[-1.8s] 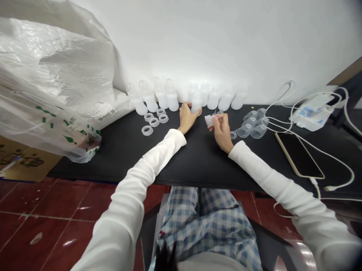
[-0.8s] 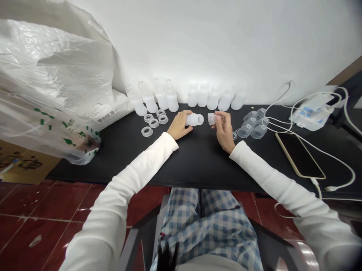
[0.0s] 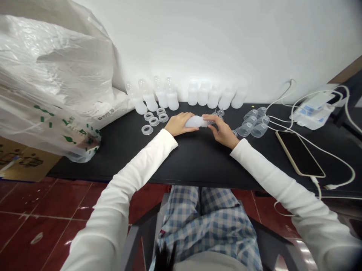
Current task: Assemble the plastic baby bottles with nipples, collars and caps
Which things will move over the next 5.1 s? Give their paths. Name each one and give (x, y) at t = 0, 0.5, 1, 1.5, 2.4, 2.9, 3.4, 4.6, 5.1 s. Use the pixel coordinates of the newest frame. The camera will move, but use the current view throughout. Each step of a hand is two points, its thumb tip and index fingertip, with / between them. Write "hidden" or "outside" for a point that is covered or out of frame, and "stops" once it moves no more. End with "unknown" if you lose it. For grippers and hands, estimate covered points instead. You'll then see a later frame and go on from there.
right hand: (208, 125)/(202, 119) (207, 126)/(202, 117) (204, 126)/(203, 117) (207, 127)/(202, 120) (208, 125)/(202, 123) (207, 123)/(208, 125) (204, 128)/(204, 122) (204, 127)/(209, 128) (204, 128)/(203, 119)

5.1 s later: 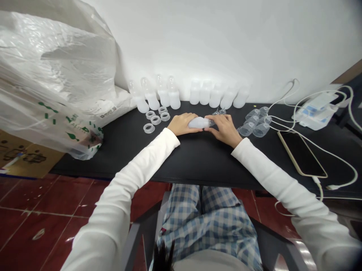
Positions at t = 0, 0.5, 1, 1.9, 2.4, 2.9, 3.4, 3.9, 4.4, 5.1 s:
translucent collar with nipple: (207, 123) (210, 125) (209, 123) (206, 115) (207, 117) (206, 118) (207, 120) (206, 121) (206, 121) (212, 124)
clear plastic bottle cap: (245, 131) (245, 131) (245, 131) (245, 131) (241, 127) (224, 111) (215, 117) (214, 120) (214, 121) (216, 123)
left hand: (201, 131)/(197, 119) (204, 133)/(200, 120) (203, 132)/(198, 117) (201, 123)/(194, 114) (202, 126)/(195, 115) (200, 126)/(195, 115) (201, 128)/(196, 117) (201, 129)/(196, 117) (201, 130)/(197, 118) (209, 132)/(203, 116)
right hand: (205, 127)/(205, 118) (211, 121)/(209, 122) (206, 125)/(208, 120) (242, 112)/(249, 113) (233, 111)/(242, 113) (224, 110)/(223, 105) (215, 120)/(214, 113) (211, 125)/(210, 117) (209, 125)/(207, 117) (215, 116)/(213, 120)

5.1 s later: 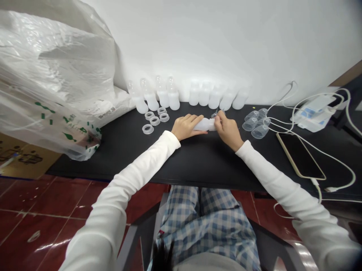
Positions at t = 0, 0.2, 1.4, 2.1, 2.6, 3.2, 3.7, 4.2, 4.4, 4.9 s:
frosted plastic baby bottle: (201, 125) (203, 124) (179, 106) (181, 107) (183, 103) (184, 100) stops
translucent collar with nipple: (212, 125) (214, 124) (179, 98) (181, 96) (183, 92) (184, 88) stops
clear plastic bottle cap: (215, 124) (217, 124) (180, 94) (181, 90) (182, 87) (184, 82) stops
frosted plastic baby bottle: (194, 95) (194, 95) (194, 95) (192, 96) (197, 112) stops
translucent collar ring: (164, 117) (164, 117) (164, 117) (164, 117) (164, 117) (164, 117) (164, 117) (180, 115) (184, 115) (192, 119)
clear silicone nipple: (223, 133) (223, 133) (223, 133) (223, 133) (223, 133) (223, 133) (217, 131) (212, 129) stops
left hand: (208, 133)/(202, 117) (209, 132)/(203, 116) (185, 108)/(178, 106) (186, 113)/(178, 110) (189, 111)/(181, 110) (186, 109)/(182, 108) (174, 116)/(169, 111) (185, 120)/(185, 116) (186, 115)/(184, 114) (190, 110)/(190, 117)
right hand: (214, 118)/(212, 121) (219, 114)/(215, 121) (217, 94)/(212, 88) (190, 90)/(189, 84) (198, 106)/(194, 97) (219, 116)/(220, 112) (217, 125)/(219, 125) (215, 131)/(206, 125) (217, 132)/(206, 130) (216, 128)/(206, 130)

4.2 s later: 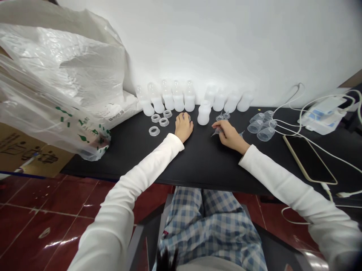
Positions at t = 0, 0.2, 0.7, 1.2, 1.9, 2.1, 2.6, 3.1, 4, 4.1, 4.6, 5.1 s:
translucent collar ring: (185, 117) (189, 117) (197, 122) (203, 125) (209, 126) (208, 126) stops
clear silicone nipple: (217, 132) (216, 132) (216, 131) (214, 128) (213, 128) (211, 126) stops
left hand: (190, 122)/(189, 118) (191, 118)/(188, 116) (195, 112)/(195, 119) (204, 118)/(200, 121) (210, 124)/(208, 122) (209, 124)/(208, 122) (210, 128)/(206, 124) (212, 129)/(208, 126) stops
right hand: (220, 133)/(211, 128) (222, 134)/(210, 132) (221, 130)/(211, 132) (217, 125)/(213, 124) (211, 127)/(214, 124) (209, 127)/(209, 124) (206, 126)/(211, 127) stops

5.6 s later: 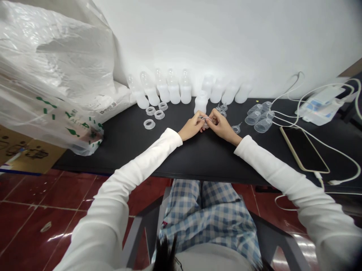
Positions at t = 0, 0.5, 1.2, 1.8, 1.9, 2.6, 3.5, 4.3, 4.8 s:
left hand: (207, 120)/(206, 119) (207, 122)/(206, 119) (207, 120)/(205, 119) (208, 121)/(207, 117) (207, 121)/(206, 117) (205, 121)/(205, 119) (207, 123)/(206, 119) (207, 119)/(205, 119) (205, 114)/(204, 110)
right hand: (202, 120)/(210, 121) (202, 120)/(211, 121) (202, 120)/(210, 121) (203, 118)/(210, 120) (203, 121)/(210, 120) (203, 120)/(210, 121) (203, 120)/(211, 121) (203, 118)/(211, 120) (211, 113)/(208, 117)

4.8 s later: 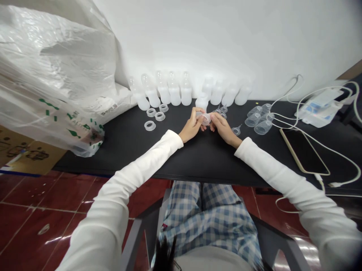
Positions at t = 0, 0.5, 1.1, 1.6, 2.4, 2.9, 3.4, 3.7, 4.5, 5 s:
frosted plastic baby bottle: (201, 103) (201, 103) (201, 105) (196, 112) (198, 115) (197, 117) stops
translucent collar ring: (206, 119) (213, 117) (213, 115) (212, 112) (208, 117) stops
clear silicone nipple: (207, 119) (217, 114) (217, 114) (216, 112) (212, 117) stops
left hand: (205, 115)/(204, 112) (198, 116)/(193, 105) (204, 115)/(200, 105) (192, 117)/(195, 108) (199, 122)/(199, 109) (202, 124)/(197, 112) stops
right hand: (211, 115)/(209, 119) (214, 111)/(221, 114) (217, 110)/(221, 113) (216, 113)/(219, 111) (212, 121)/(211, 117) (211, 122)/(212, 116) (212, 120)/(210, 116) (211, 118)/(211, 115) (212, 119)/(211, 121) (212, 118)/(210, 119)

